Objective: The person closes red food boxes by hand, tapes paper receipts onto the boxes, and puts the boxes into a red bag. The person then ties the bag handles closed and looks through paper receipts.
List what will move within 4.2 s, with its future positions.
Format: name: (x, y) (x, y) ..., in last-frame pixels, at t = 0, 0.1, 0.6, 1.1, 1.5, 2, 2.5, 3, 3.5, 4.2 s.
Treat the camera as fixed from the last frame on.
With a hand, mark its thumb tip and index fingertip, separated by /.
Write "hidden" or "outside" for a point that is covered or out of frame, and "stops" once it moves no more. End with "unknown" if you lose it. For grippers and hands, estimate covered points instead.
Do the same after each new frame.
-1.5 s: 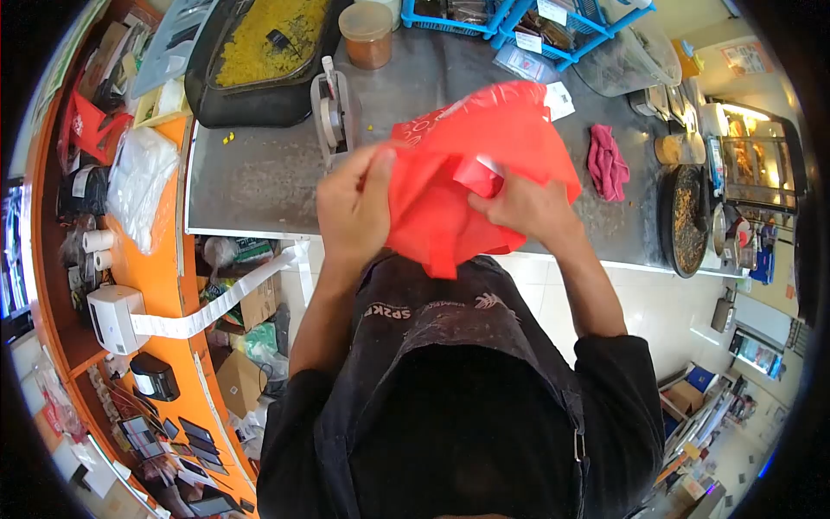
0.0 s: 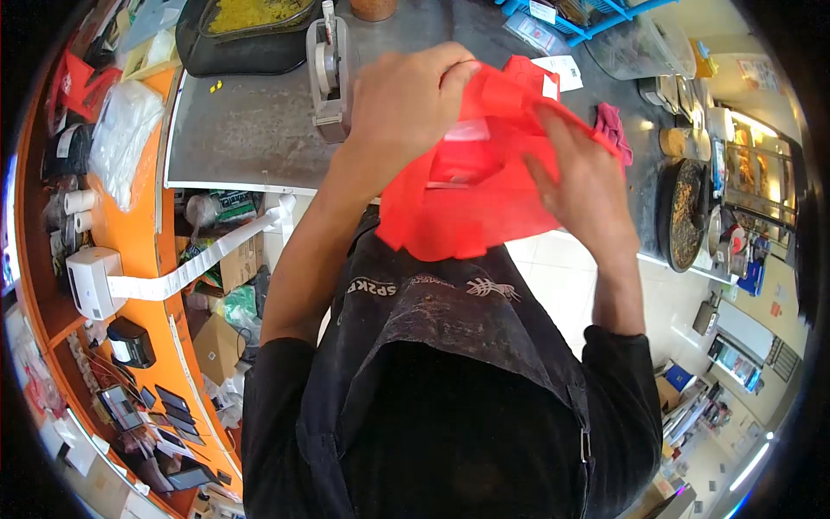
red fabric bag: (473, 182) (494, 179) (492, 183) (497, 181) (476, 191) (491, 160) (498, 152) (582, 156) (582, 156) (396, 149)
red food box: (464, 153) (464, 153) (472, 175) (476, 187) (474, 198) (485, 182) (484, 175) (514, 168) (566, 158) hidden
red food box: (534, 78) (534, 78) (534, 78) (534, 78) (534, 78) (534, 78) (534, 78) (546, 90) (612, 123) (465, 140)
left hand: (464, 65)/(458, 61) (478, 63)/(469, 61) (526, 91)/(531, 66) (532, 83)/(542, 71) (510, 111)/(515, 105) (458, 96)/(464, 86) (451, 76)/(451, 68) (542, 158)/(577, 154) (534, 169)/(486, 22) (377, 198)/(394, 206)
right hand: (528, 164)/(536, 111) (555, 140)/(564, 114) (466, 163)/(459, 127) (483, 243)/(465, 185) (464, 158)/(453, 135) (440, 120)/(418, 115) (430, 134)/(415, 126) (562, 108)/(555, 67) (602, 151)/(617, 86) (472, 180)/(456, 98)

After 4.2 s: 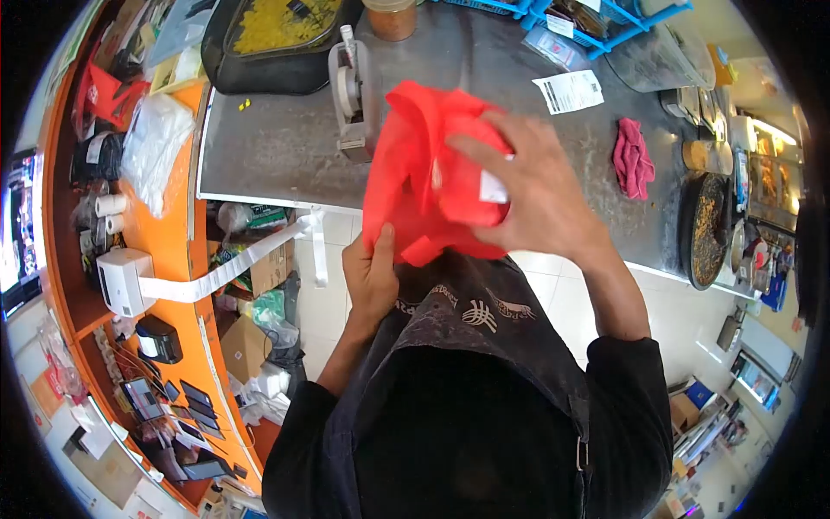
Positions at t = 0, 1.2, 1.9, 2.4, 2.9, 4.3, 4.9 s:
red fabric bag: (415, 175) (437, 170) (467, 179) (464, 178) (452, 183) (471, 131) (441, 130)
left hand: (395, 225)/(412, 231) (390, 232)/(378, 246) (435, 214)/(443, 191) (434, 217)/(432, 192) (365, 262)/(380, 224) (408, 229)/(388, 77) (458, 147)/(465, 117)
right hand: (482, 211)/(464, 135) (406, 211)/(395, 165) (463, 215)/(459, 169) (465, 196)/(468, 179) (512, 263)/(511, 249) (540, 42)/(520, 38) (484, 169)/(505, 103)

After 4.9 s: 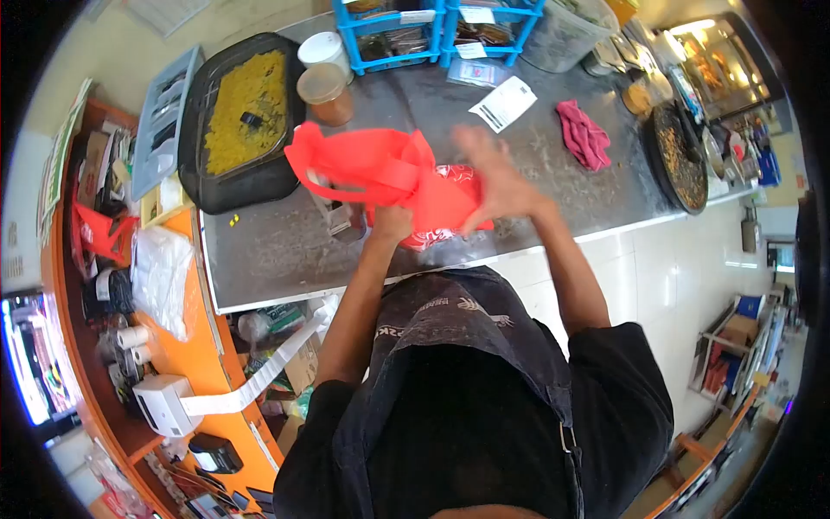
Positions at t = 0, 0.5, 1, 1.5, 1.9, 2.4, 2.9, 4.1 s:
red fabric bag: (409, 188) (488, 221) (516, 204) (482, 216) (491, 232) (455, 236) (440, 197) (239, 249)
left hand: (427, 197)/(423, 169) (484, 240)/(498, 181) (515, 205)/(468, 137) (502, 201)/(483, 141) (470, 208)/(448, 158) (392, 221)/(361, 187) (424, 220)/(400, 203) (262, 273)/(245, 257)
right hand: (454, 207)/(449, 144) (459, 249)/(447, 194) (474, 229)/(465, 182) (463, 212)/(445, 185) (493, 240)/(452, 217) (521, 195)/(447, 170) (510, 238)/(498, 224) (246, 175)/(235, 176)

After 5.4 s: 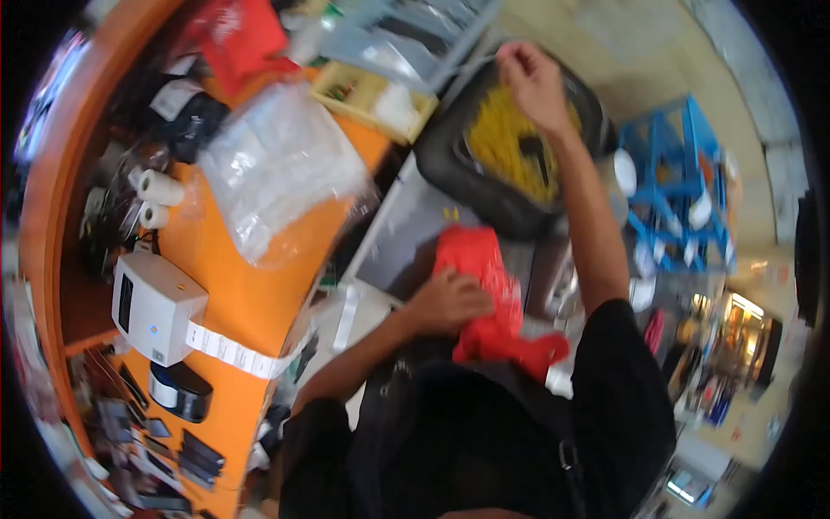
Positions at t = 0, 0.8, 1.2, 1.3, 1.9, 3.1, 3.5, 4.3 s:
red fabric bag: (482, 285) (503, 309) (522, 313) (523, 319) (524, 322) (523, 324) (566, 370) (523, 350)
strip of clear tape: (477, 62) hidden hidden hidden (500, 323) (508, 324) (529, 435) hidden
left hand: (466, 323)/(488, 309) (487, 329)/(506, 311) (499, 319)/(504, 301) (506, 318)/(507, 301) (505, 308)/(504, 297) (497, 317)/(506, 305) (506, 278)/(512, 261) (475, 205)/(486, 193)
right hand: (500, 54)/(499, 60) (501, 322)/(513, 309) (495, 322)/(508, 306) (501, 319)/(515, 306) (502, 331)/(499, 329) (508, 334)/(506, 332) (565, 428)/(560, 422) (551, 425)/(560, 418)

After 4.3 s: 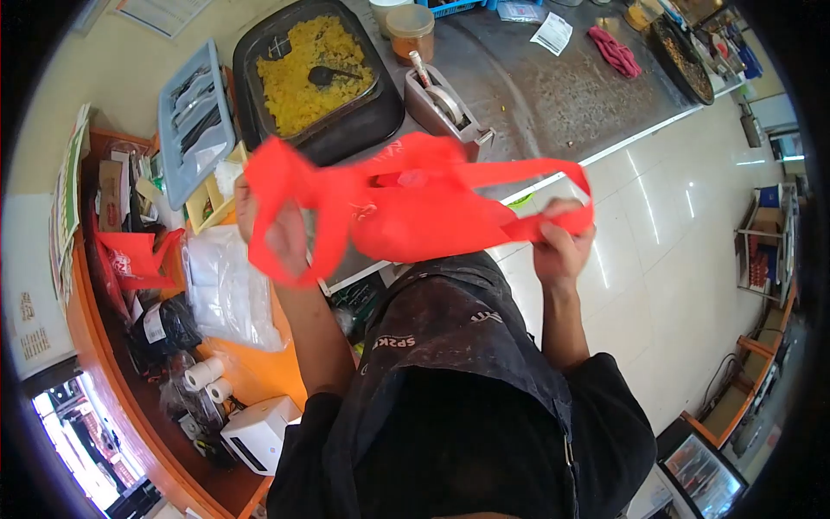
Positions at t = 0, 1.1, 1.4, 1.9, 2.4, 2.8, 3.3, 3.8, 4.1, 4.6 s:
red fabric bag: (409, 208) (434, 211) (425, 203) (411, 203) stops
white paper receipt: (552, 32) (552, 32) (552, 32) (552, 32) (555, 43) (618, 83) (393, 399) (378, 403) (398, 364) (572, 109)
small clear plastic packet: (520, 12) (520, 12) (520, 12) (520, 12) (556, 56) (559, 55) stops
left hand: (258, 184)/(256, 169) (160, 177)/(166, 136) (141, 214)/(141, 148) (225, 425)/(174, 337) (477, 461)/(348, 367) (524, 391)/(490, 320) (368, 410)/(361, 392) (361, 412)/(348, 401) (395, 378)/(389, 361) (582, 230)/(567, 199)
right hand: (545, 228)/(547, 212) (597, 316)/(592, 262) (636, 271)/(637, 258) (582, 51)/(577, 42) (554, 25)/(547, 21) (641, 74)/(625, 53) (431, 397)/(416, 383) (400, 397)/(397, 392) (516, 374)/(506, 354) (577, 85)/(572, 90)

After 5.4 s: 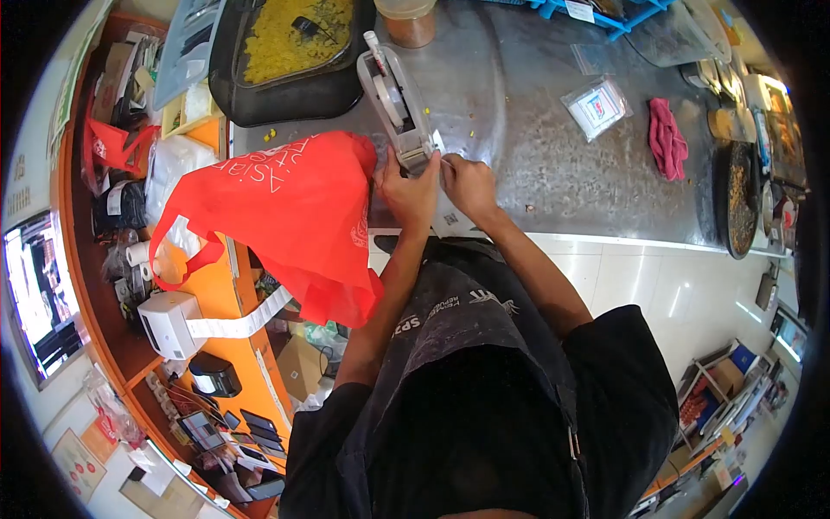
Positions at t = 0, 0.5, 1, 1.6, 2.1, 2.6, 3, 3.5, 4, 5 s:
red fabric bag: (298, 214) (298, 214) (295, 191) (291, 188) (295, 197) (299, 194) (301, 196) (281, 274) (239, 236) (267, 204)
left hand: (434, 156)/(397, 145) (368, 290)/(345, 270) (292, 219)/(253, 172) (319, 201)/(285, 155) (314, 206)/(289, 158) (329, 208)/(316, 165) (279, 220)/(285, 188) (212, 248)/(209, 218) (191, 229)/(188, 216) (278, 242)/(265, 196)
right hand: (444, 164)/(447, 163) (474, 217)/(479, 191) (270, 192)/(248, 152) (240, 179)/(255, 171) (226, 176)/(243, 172) (275, 231)/(289, 224) (288, 115)/(315, 124) (240, 232)/(243, 241) (307, 274)/(302, 253) (274, 127)/(260, 144)

